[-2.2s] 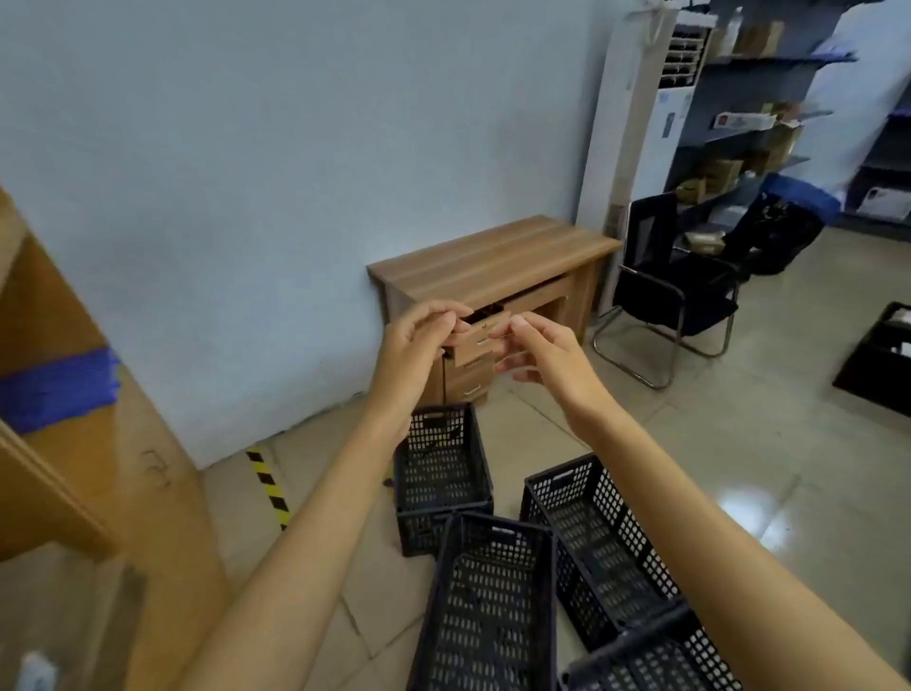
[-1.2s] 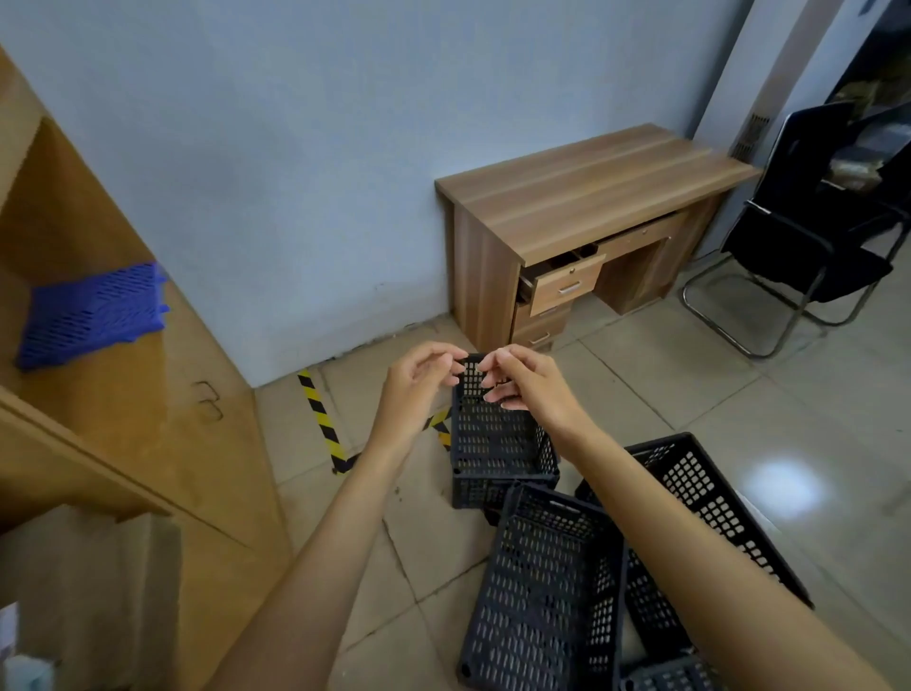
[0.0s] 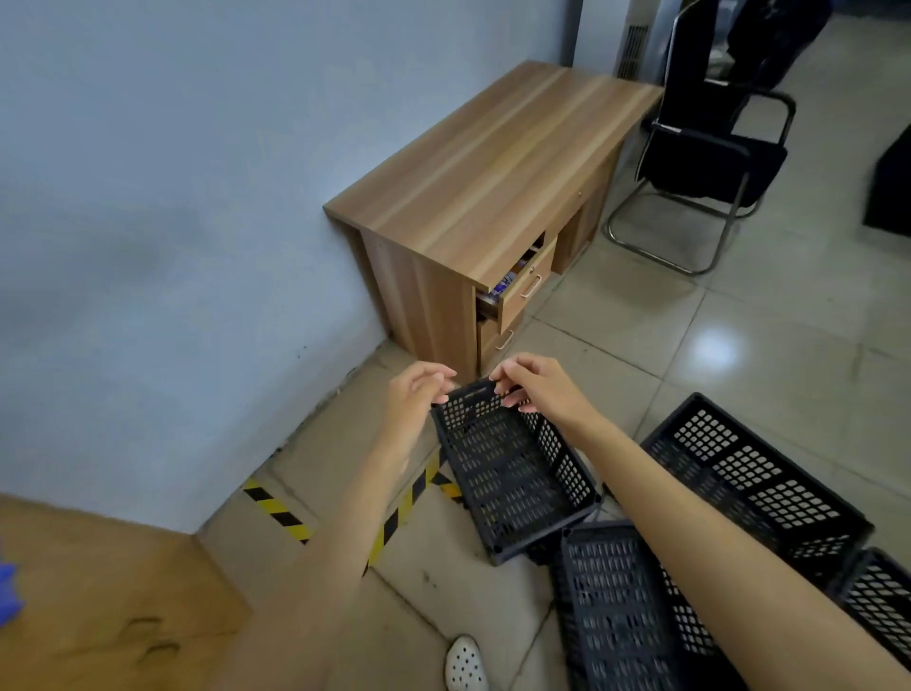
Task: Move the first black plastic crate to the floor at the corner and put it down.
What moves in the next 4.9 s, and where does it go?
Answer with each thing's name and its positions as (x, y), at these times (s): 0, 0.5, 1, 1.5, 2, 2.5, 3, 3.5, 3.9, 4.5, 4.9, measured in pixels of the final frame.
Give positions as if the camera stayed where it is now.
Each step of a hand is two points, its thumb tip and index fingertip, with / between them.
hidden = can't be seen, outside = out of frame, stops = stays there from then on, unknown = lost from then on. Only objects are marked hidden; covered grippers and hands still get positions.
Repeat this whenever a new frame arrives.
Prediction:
black plastic crate: (510, 470) (510, 470) (510, 470) (506, 461) (505, 468) (450, 485) (387, 459) (371, 450) (360, 438) (345, 425) (346, 424)
left hand: (436, 375)/(454, 374) (475, 398)/(477, 393) (478, 443)/(471, 439) (479, 485)/(453, 479) (464, 500)/(461, 492) (410, 522)/(410, 517) (354, 509)/(347, 506) (379, 525)/(357, 526) (365, 507)/(351, 505) (352, 485)/(338, 483) (353, 486)/(332, 485)
right hand: (508, 364)/(493, 379) (541, 393)/(535, 399) (570, 419)/(571, 422) (563, 471)/(578, 461) (575, 480)/(582, 469) (520, 475)/(519, 467) (453, 442)/(438, 425) (441, 456)/(450, 437) (427, 447)/(430, 428) (406, 431)/(412, 407) (406, 432)/(409, 409)

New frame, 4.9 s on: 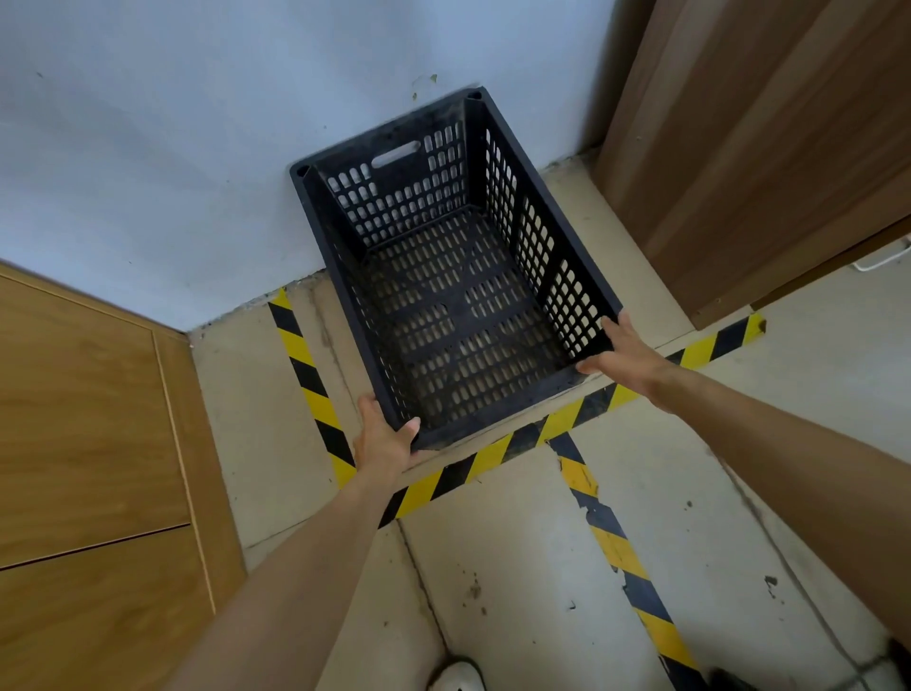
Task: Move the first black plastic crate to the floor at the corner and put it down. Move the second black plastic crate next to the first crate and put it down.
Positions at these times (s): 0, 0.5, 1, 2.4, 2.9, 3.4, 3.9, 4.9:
black plastic crate: (453, 282) (477, 257) stops
left hand: (417, 423)/(379, 395) (507, 380)/(492, 340) outside outside outside outside outside unknown
right hand: (578, 367)/(602, 316) (632, 390)/(614, 380) outside outside outside outside outside unknown

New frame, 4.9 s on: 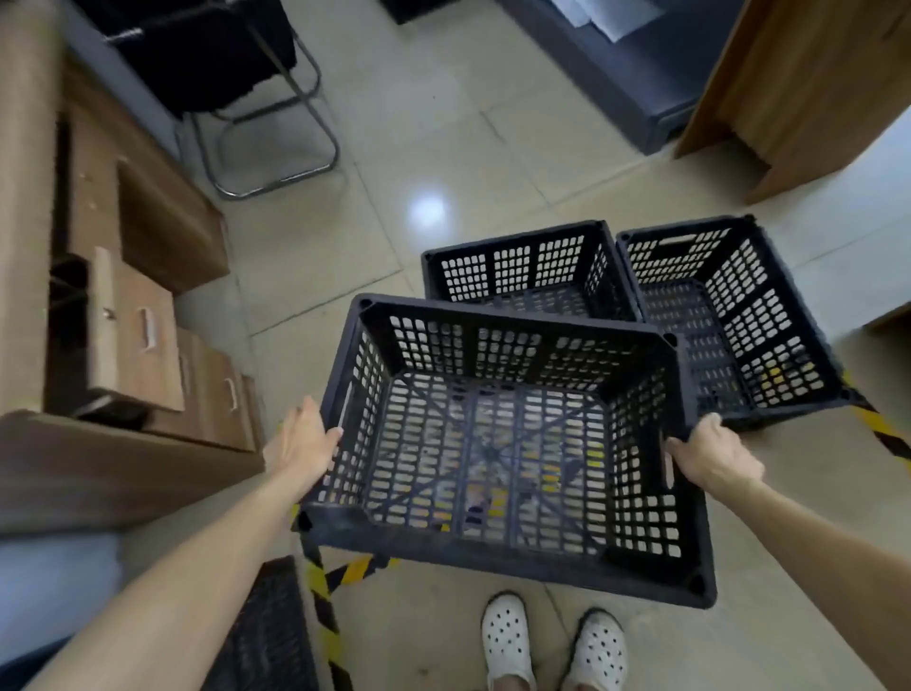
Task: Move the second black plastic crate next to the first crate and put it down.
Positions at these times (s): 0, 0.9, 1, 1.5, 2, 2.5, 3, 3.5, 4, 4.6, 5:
black plastic crate: (501, 449) outside outside outside outside outside outside outside outside outside outside
left hand: (337, 426)/(311, 411) outside outside outside outside outside outside outside outside outside outside
right hand: (671, 437)/(709, 434) (424, 506)/(448, 468) (383, 525)/(405, 484) (198, 635)/(226, 598) (151, 680)/(157, 666) (143, 675)/(146, 661) (135, 668)/(148, 636) (110, 596)/(83, 538) (112, 583)/(79, 546) (92, 617)/(64, 593) (50, 649)/(23, 630)

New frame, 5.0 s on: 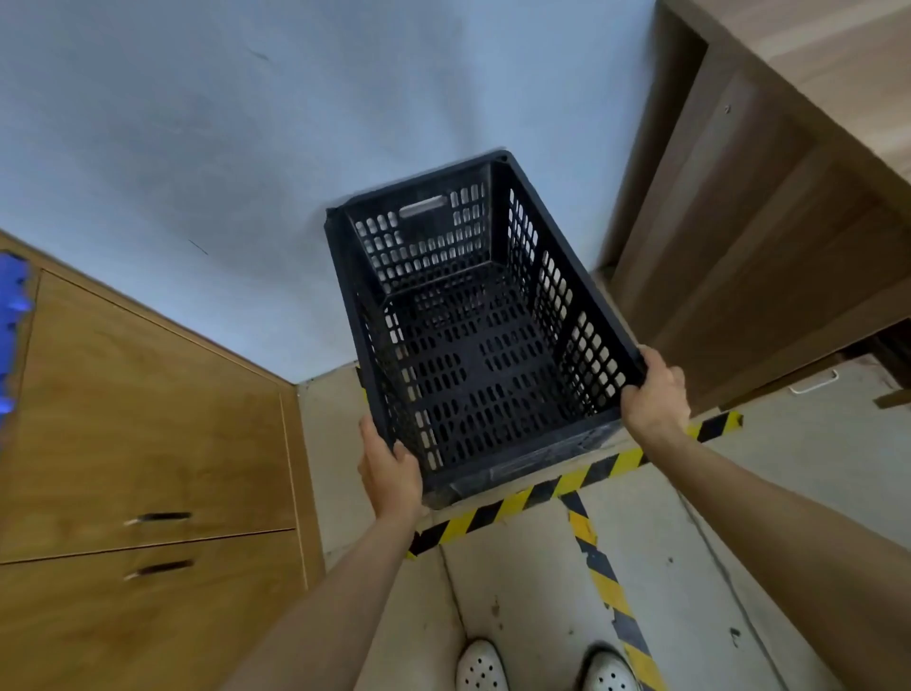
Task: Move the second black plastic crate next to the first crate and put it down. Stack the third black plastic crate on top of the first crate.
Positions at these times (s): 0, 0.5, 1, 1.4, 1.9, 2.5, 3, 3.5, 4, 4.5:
black plastic crate: (477, 328) (489, 333) (489, 317) (490, 312) (484, 310) (487, 314) (486, 315) (465, 331) stops
left hand: (392, 443)/(367, 411) (413, 453)/(387, 426) (422, 427)/(394, 401) (428, 426)/(399, 398) (418, 430)/(393, 401) (413, 434)/(389, 402) (414, 437)/(385, 402) (484, 434)/(474, 385) (875, 668)/(875, 642) outside
right hand: (637, 386)/(646, 346) (659, 402)/(664, 359) (661, 375)/(667, 334) (665, 368)/(673, 328) (653, 372)/(666, 332) (650, 383)/(664, 339) (649, 385)/(666, 333) (655, 433)/(681, 399) outside outside

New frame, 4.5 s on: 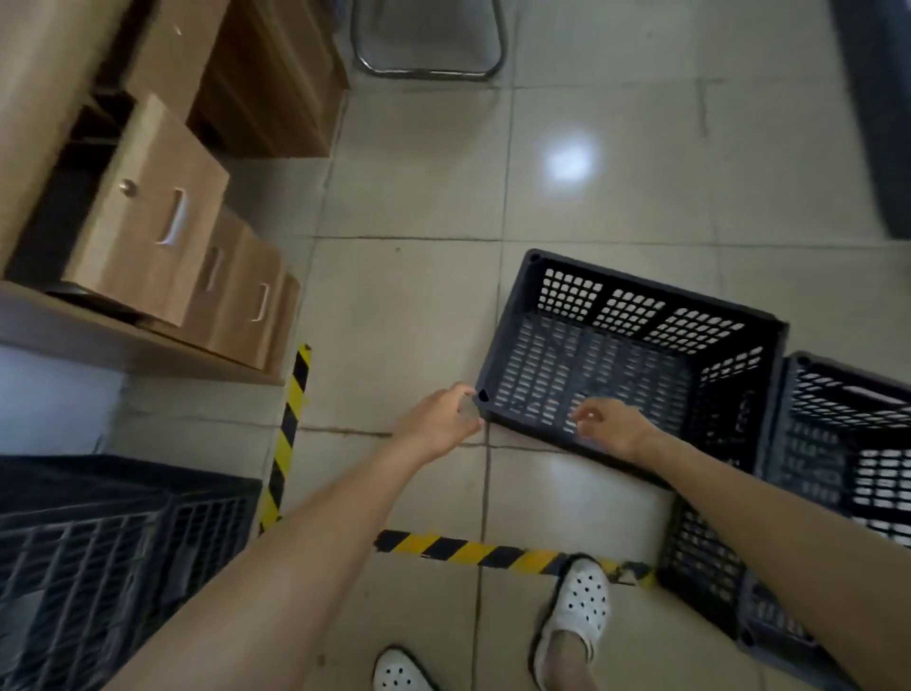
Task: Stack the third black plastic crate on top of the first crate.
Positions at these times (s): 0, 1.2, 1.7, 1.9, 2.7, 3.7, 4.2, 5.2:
black plastic crate with white label: (633, 363) (606, 372) (572, 372) (550, 392) (508, 439) outside outside outside
left hand: (481, 419)/(475, 393) (614, 439)/(611, 454) (588, 409)/(560, 410) (544, 404)/(513, 394) (452, 472)/(430, 421) unknown
right hand: (579, 423)/(571, 423) (686, 481)/(666, 454) (597, 446)/(597, 431) (577, 439)/(574, 430) (692, 498)/(662, 427) unknown

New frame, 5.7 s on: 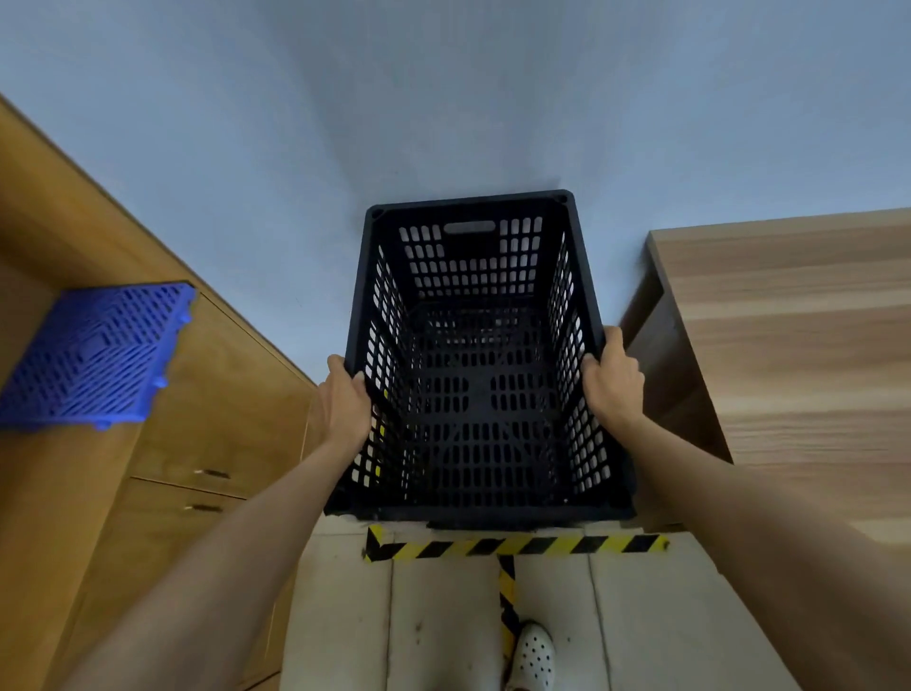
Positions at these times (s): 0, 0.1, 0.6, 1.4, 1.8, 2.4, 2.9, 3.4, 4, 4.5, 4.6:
black plastic crate with white label: (477, 363) (474, 357) (473, 351) (472, 356) (474, 355) (472, 364) (471, 366) (460, 379) (437, 417) stops
left hand: (357, 373)/(349, 374) (354, 366)/(347, 367) (357, 365)/(353, 367) (354, 366)/(343, 362) (355, 409)/(339, 381) (341, 429)/(333, 403) (347, 428)/(331, 389) (424, 451)/(406, 404) (486, 595)/(518, 549) outside outside
right hand: (594, 356)/(601, 338) (590, 347)/(595, 330) (587, 343)/(593, 331) (589, 363)/(591, 342) (581, 370)/(592, 328) (588, 405)/(584, 361) (590, 405)/(587, 362) (565, 450)/(606, 395) (541, 690)/(534, 622) outside outside

